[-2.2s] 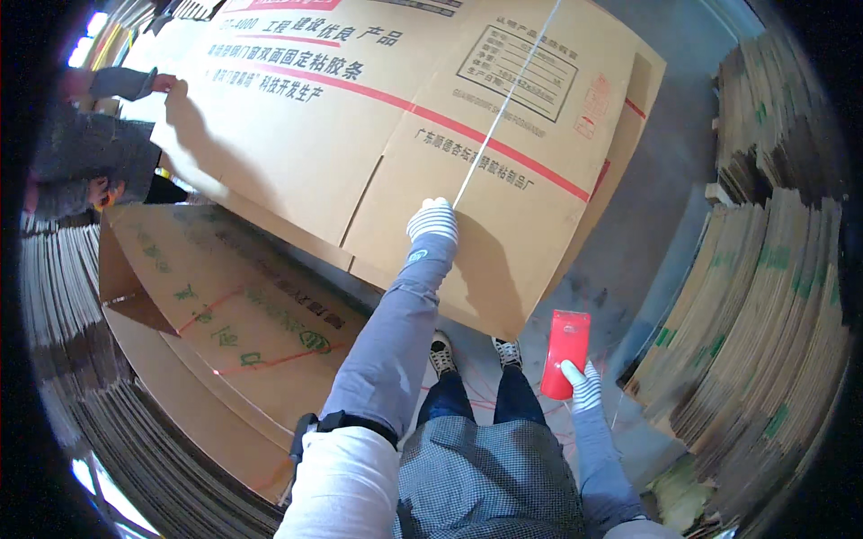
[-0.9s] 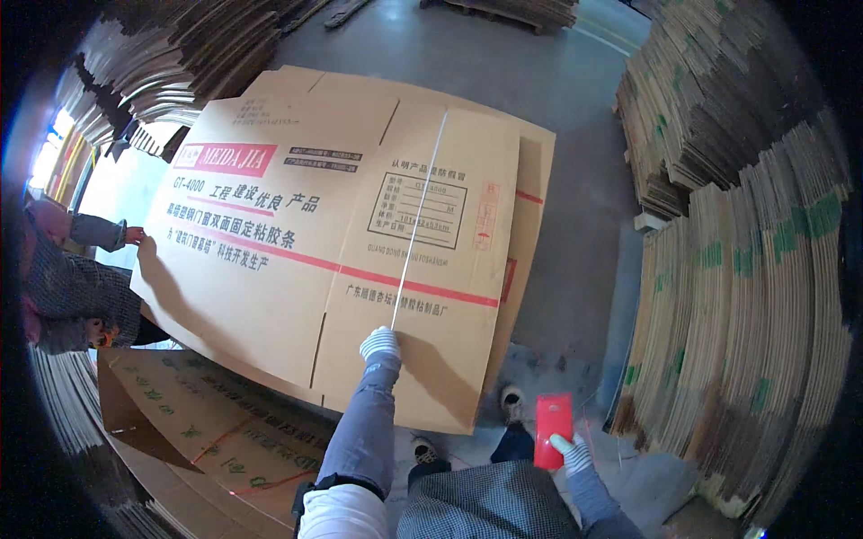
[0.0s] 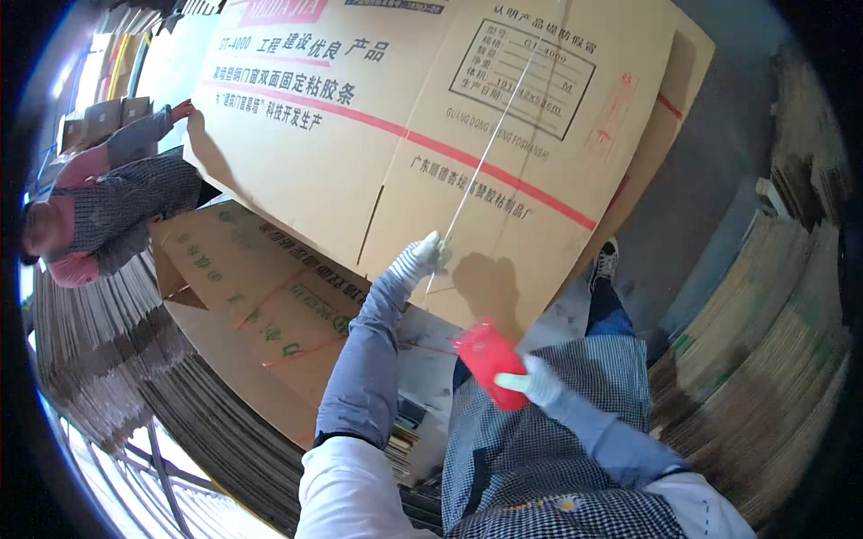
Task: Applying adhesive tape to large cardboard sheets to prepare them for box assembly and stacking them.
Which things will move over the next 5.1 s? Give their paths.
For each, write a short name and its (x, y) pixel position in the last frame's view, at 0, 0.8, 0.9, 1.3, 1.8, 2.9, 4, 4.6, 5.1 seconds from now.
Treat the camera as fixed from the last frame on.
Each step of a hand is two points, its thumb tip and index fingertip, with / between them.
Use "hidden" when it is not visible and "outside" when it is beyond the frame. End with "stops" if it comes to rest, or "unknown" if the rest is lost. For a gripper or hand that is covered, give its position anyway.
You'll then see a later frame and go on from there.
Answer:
red tape dispenser: (492, 365) (407, 370) (476, 406) (649, 372) (595, 314) (483, 506) (478, 486) (460, 453) (495, 452)
large printed flattened cardboard box: (411, 128) (411, 128) (411, 128) (427, 97) (371, 214) (335, 382) (354, 413) (362, 385) (369, 342)
white plastic strap: (483, 159) (666, 140) (638, 135) (532, 124) hidden hidden hidden hidden hidden
left hand: (433, 231)/(444, 249) (530, 293)/(517, 246) (410, 295)/(412, 283) (535, 307)/(530, 311) (512, 450)/(502, 436) (436, 456)/(431, 442) (436, 482)/(461, 475) (409, 453)/(402, 454) (408, 434)/(417, 428)
right hand: (502, 375)/(501, 353) (417, 371)/(419, 367) (471, 399)/(471, 391) (661, 374)/(659, 358) (601, 309)/(598, 293) (491, 515)/(484, 500) (490, 500)/(482, 482) (460, 463)/(465, 443) (497, 463)/(506, 447)

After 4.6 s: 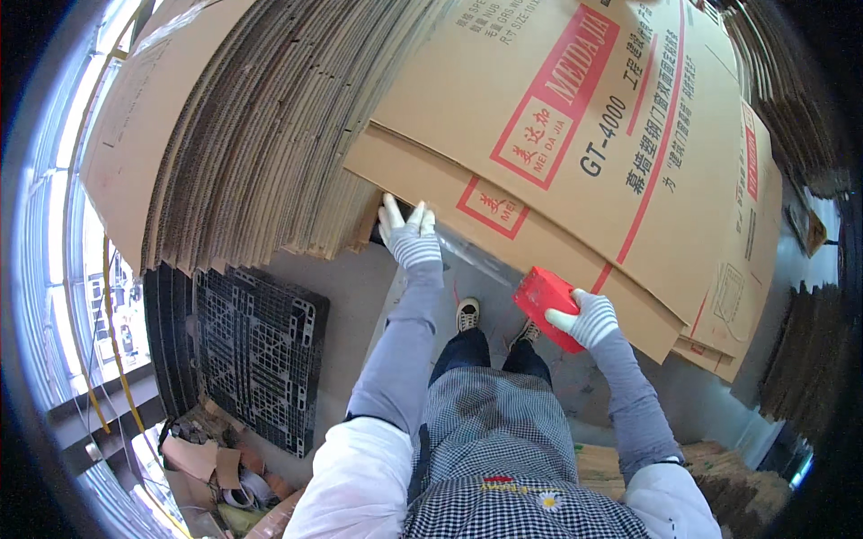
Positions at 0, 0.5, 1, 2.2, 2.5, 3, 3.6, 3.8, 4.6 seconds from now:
red tape dispenser: (549, 306) (605, 350) (647, 337) (676, 400) (688, 375) (645, 284) (578, 239) (628, 288) (685, 237)
large printed flattened cardboard box: (580, 115) (588, 122) (573, 114) (627, 137) (605, 131) (618, 79) (610, 107) (598, 106) (614, 94)
left hand: (428, 214)/(419, 202) (419, 203)/(418, 215) (396, 208)/(412, 214) (578, 244)/(558, 237) (541, 215)/(535, 225) (630, 242)/(639, 242) (461, 176)/(439, 185) (450, 176)/(444, 182) (524, 194)/(490, 179)
right hand: (549, 318)/(574, 302) (605, 366)/(626, 355) (631, 358)/(645, 349) (699, 403)/(682, 392) (700, 397)/(690, 368) (663, 310)/(660, 282) (579, 249)/(604, 244) (634, 306)/(652, 294) (675, 263)/(694, 250)

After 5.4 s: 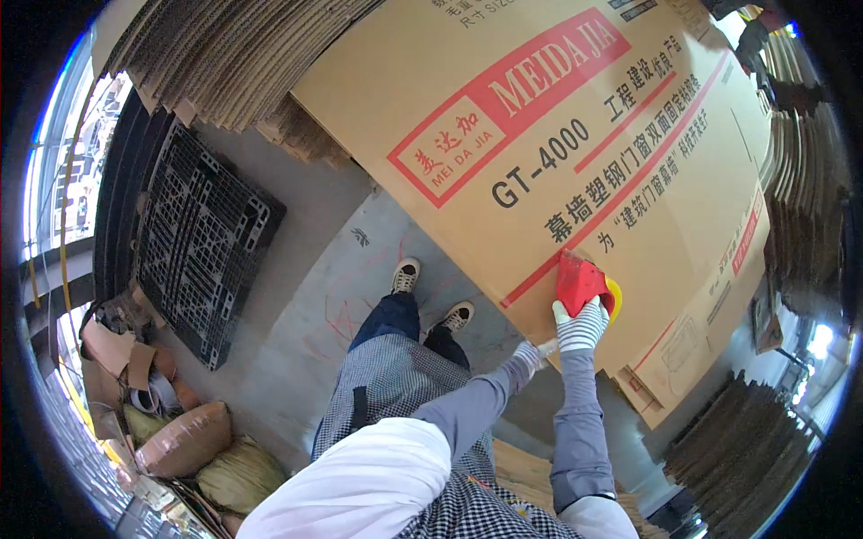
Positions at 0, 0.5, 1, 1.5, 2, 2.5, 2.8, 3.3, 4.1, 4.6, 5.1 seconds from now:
red tape dispenser: (587, 286) (592, 303) (570, 413) (579, 423) (614, 410) (561, 421) (540, 434) (513, 447) (509, 504) (532, 503) (515, 481)
large printed flattened cardboard box: (566, 135) (627, 115) (676, 145) (695, 167) (692, 150) (688, 122) (685, 129) (749, 283) (582, 371) (570, 345) (570, 288)
left hand: (553, 333)/(553, 329) (335, 119)/(363, 113) (421, 240)/(424, 228) (455, 196)/(465, 207) (418, 186)/(441, 191) (411, 187)/(433, 190) (435, 184)/(450, 191) (499, 360)/(504, 335) (312, 397)/(331, 379) (317, 395)/(333, 374) (315, 382)/(324, 355)
right hand: (561, 311)/(600, 295) (574, 326)/(596, 313) (577, 423)/(579, 406) (589, 424)/(590, 412) (622, 413)/(620, 404) (571, 416)/(564, 413) (549, 432)/(546, 424) (525, 447)/(522, 434) (513, 503)/(516, 485) (528, 497)/(526, 493) (516, 475)/(512, 471)

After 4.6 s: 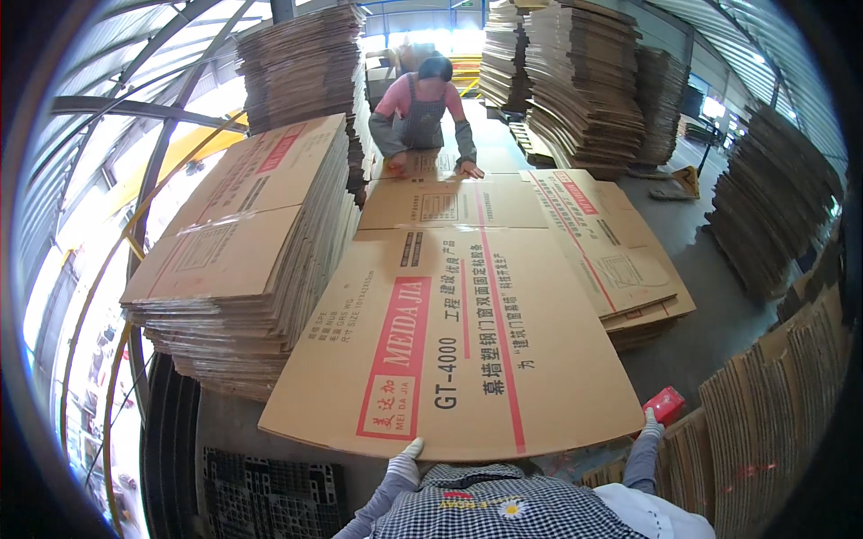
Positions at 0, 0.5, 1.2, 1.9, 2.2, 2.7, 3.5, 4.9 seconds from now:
red tape dispenser: (662, 407) (640, 425) (630, 402) (610, 378) (593, 404) (603, 423) (581, 320) (476, 235)
large printed flattened cardboard box: (452, 290) (447, 290) (454, 238) (446, 210) (435, 146) (457, 211) (455, 245) (437, 245)
left hand: (420, 441)/(422, 437) (413, 435)/(409, 429) (434, 342)/(436, 347) (443, 284)/(427, 285) (435, 174)/(424, 176) (518, 295)/(516, 271) (531, 341)/(535, 325) (398, 245)/(400, 248)
right hand: (649, 407)/(654, 415) (631, 421)/(632, 428) (634, 390)/(624, 391) (608, 370)/(611, 374) (592, 397)/(595, 403) (604, 412)/(604, 416) (593, 305)/(583, 317) (472, 229)/(483, 235)

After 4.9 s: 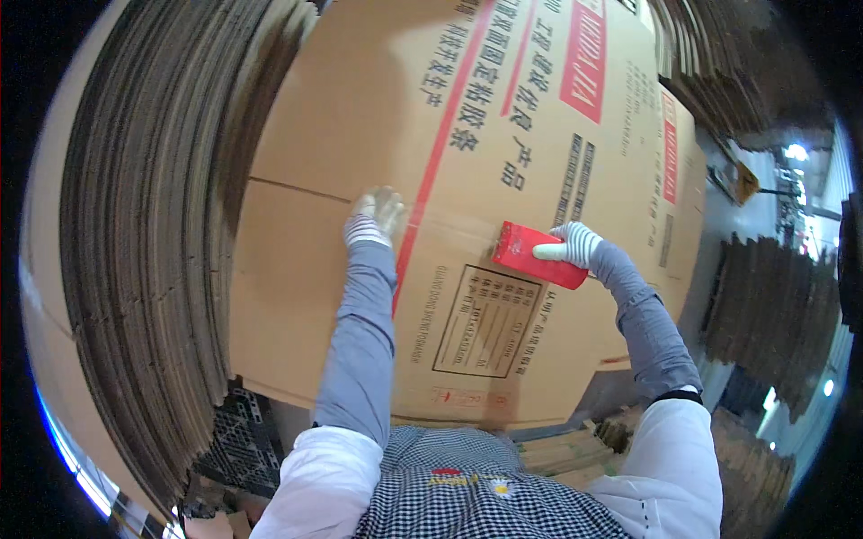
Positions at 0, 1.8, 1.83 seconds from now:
red tape dispenser: (538, 255) (511, 282) (509, 278)
left hand: (365, 191)/(368, 187) (360, 211)/(336, 188) (358, 208)/(332, 183)
right hand: (539, 256)/(548, 247) (507, 284)/(531, 272) (501, 277)/(527, 265)

